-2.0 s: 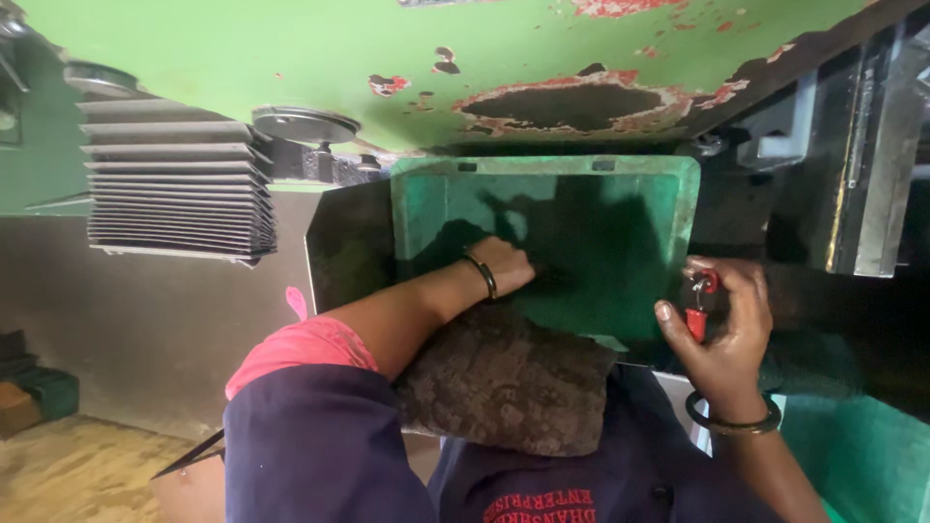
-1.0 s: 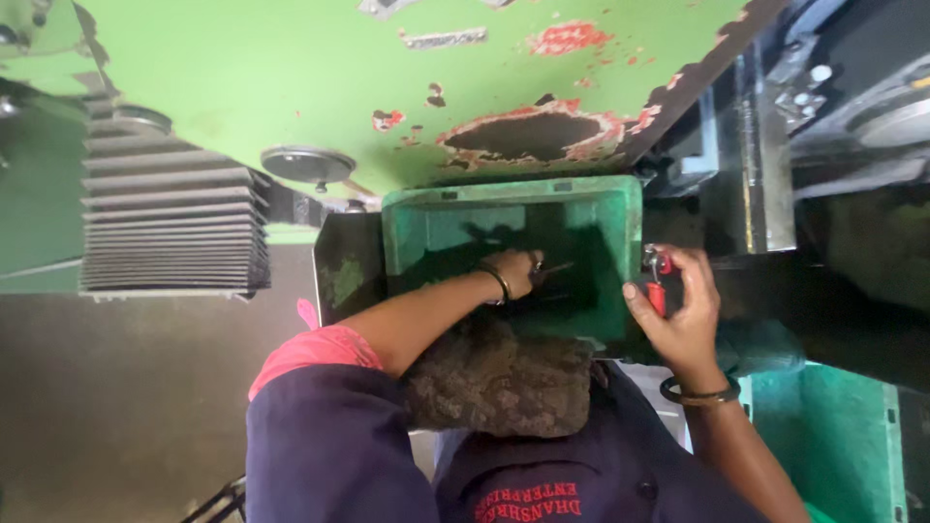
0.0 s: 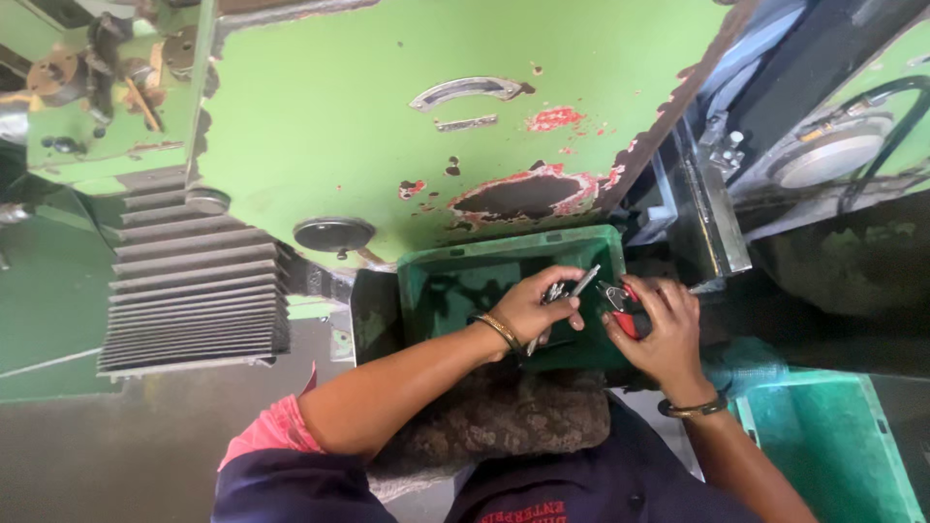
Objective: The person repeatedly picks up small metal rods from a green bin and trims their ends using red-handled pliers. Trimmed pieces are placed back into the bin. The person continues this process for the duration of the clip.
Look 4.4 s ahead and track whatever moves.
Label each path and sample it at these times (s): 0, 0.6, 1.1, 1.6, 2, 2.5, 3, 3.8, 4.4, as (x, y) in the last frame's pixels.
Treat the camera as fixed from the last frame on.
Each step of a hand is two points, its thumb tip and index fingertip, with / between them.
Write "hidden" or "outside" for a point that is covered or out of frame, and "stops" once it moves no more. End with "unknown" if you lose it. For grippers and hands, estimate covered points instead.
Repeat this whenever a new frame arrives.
bunch of small metal rods: (561, 295) (565, 296) (568, 296) (558, 288) (530, 269) (536, 311) (540, 339) (561, 284) (565, 282)
left hand: (575, 303)/(583, 278) (581, 306)/(588, 276) (580, 310)/(584, 281) (570, 301)/(573, 273) (555, 281)/(539, 287) (521, 339)/(523, 328) (531, 342)/(526, 339) (576, 285)/(587, 278) (581, 284)/(587, 277)

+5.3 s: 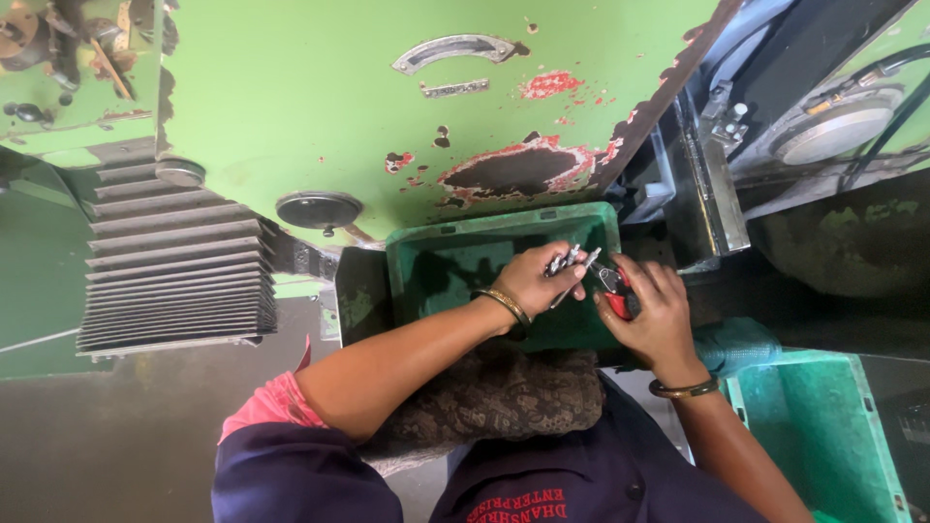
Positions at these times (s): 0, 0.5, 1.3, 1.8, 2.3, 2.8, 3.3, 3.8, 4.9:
left hand: (583, 270)/(586, 262) (584, 271)/(585, 263) (579, 286)/(599, 260) (579, 276)/(586, 259) (585, 284)/(584, 270) (589, 290)/(582, 272) (583, 281)/(588, 258) (585, 276)/(581, 265) (594, 289)/(585, 277)
right hand: (600, 296)/(615, 255) (597, 299)/(615, 252) (593, 310)/(600, 276) (596, 304)/(617, 256) (593, 307)/(615, 256) (596, 305)/(619, 261) (606, 309)/(608, 274) (599, 305)/(619, 257) (601, 304)/(614, 262)

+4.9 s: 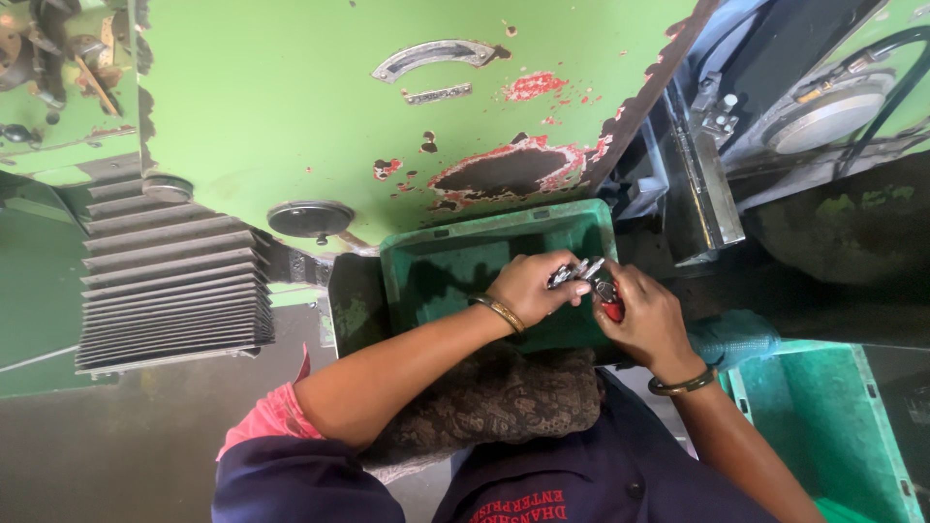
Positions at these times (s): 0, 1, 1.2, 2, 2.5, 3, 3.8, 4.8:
red-handled pliers: (607, 295) (609, 301) (607, 301) (606, 303) (624, 302) (630, 286) (618, 280) (611, 286)
bunch of small metal rods: (570, 273) (567, 272) (567, 273) (574, 281) (559, 269) (525, 288) (482, 312) (568, 260)
left hand: (588, 289)/(579, 277) (588, 294)/(575, 273) (589, 293)/(572, 272) (586, 300)/(573, 268) (573, 286)/(572, 261) (531, 311)/(518, 294) (467, 307)/(468, 309) (587, 277)/(587, 264)

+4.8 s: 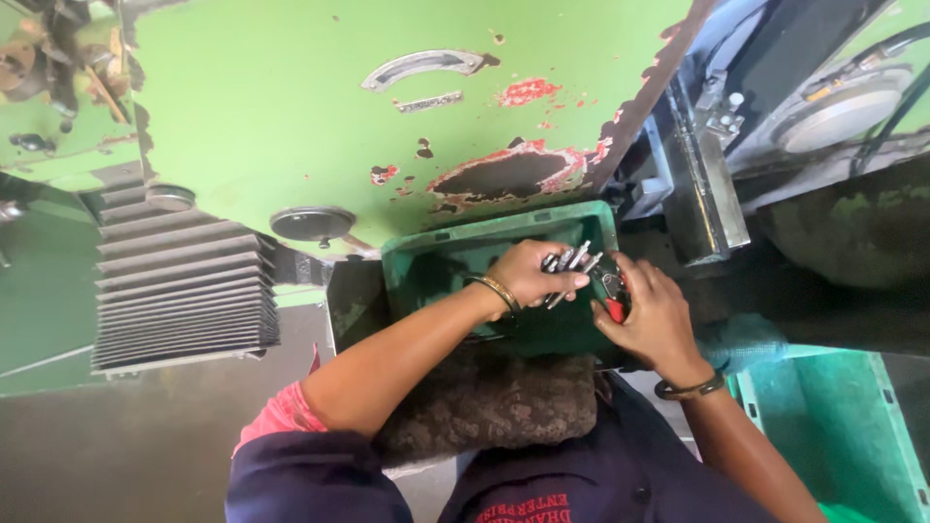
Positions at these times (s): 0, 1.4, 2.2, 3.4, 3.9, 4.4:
red-handled pliers: (612, 292) (623, 301) (639, 285) (621, 292) (602, 318) (625, 298)
bunch of small metal rods: (567, 264) (562, 254) (521, 276) (550, 267) (573, 267) (505, 285)
left hand: (586, 282)/(587, 269) (578, 275)/(571, 259) (514, 294)/(514, 275) (562, 268)/(554, 274) (586, 269)/(583, 268) (487, 298)/(485, 287)
right hand: (595, 306)/(614, 254) (606, 317)/(598, 279) (611, 291)/(621, 252) (595, 300)/(604, 256) (591, 329)/(599, 281) (598, 304)/(607, 260)

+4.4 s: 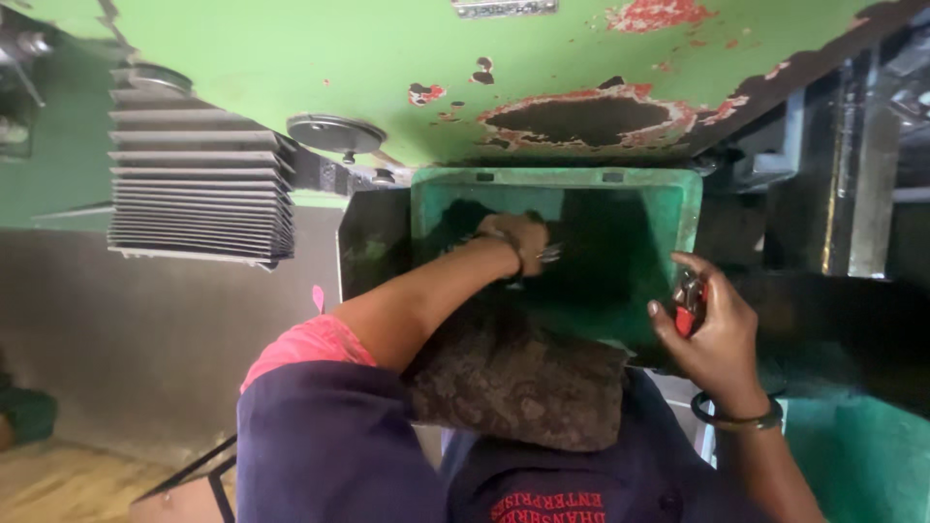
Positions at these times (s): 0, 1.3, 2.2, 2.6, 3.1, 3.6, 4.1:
bunch of small metal rods: (548, 254) (604, 248) (607, 266) (525, 279) (523, 276) (525, 282) (626, 237)
left hand: (526, 264)/(526, 252) (615, 261)/(605, 264) (620, 302)/(609, 285) (512, 283)/(511, 270) (503, 287)/(504, 274) (506, 291)/(506, 278) (648, 248)/(638, 249)

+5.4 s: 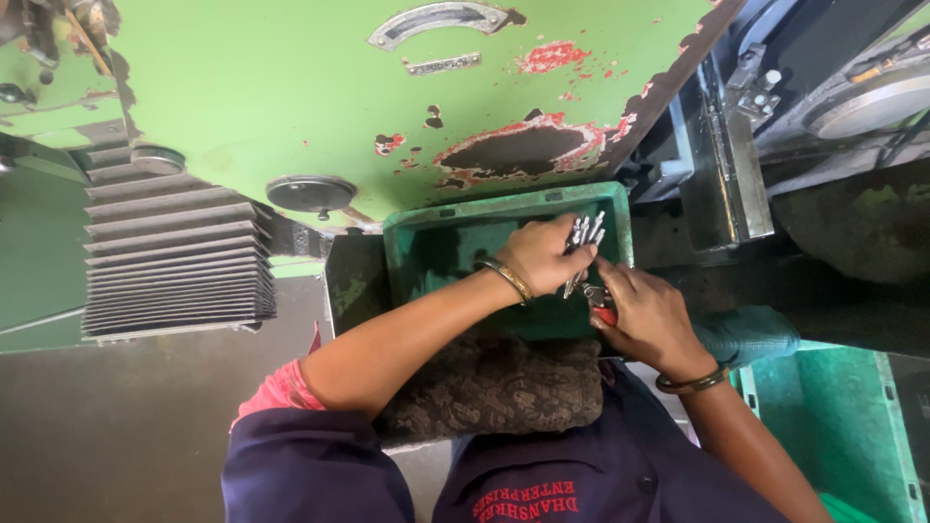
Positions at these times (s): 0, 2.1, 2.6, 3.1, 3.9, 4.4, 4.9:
red-handled pliers: (600, 302) outside outside hidden hidden hidden hidden
bunch of small metal rods: (581, 244) hidden hidden hidden (575, 182) (523, 79) (564, 122)
right hand: (595, 319)/(600, 256) outside outside outside (610, 264)/(622, 216) (557, 186)/(553, 165) (498, 211)/(486, 206)

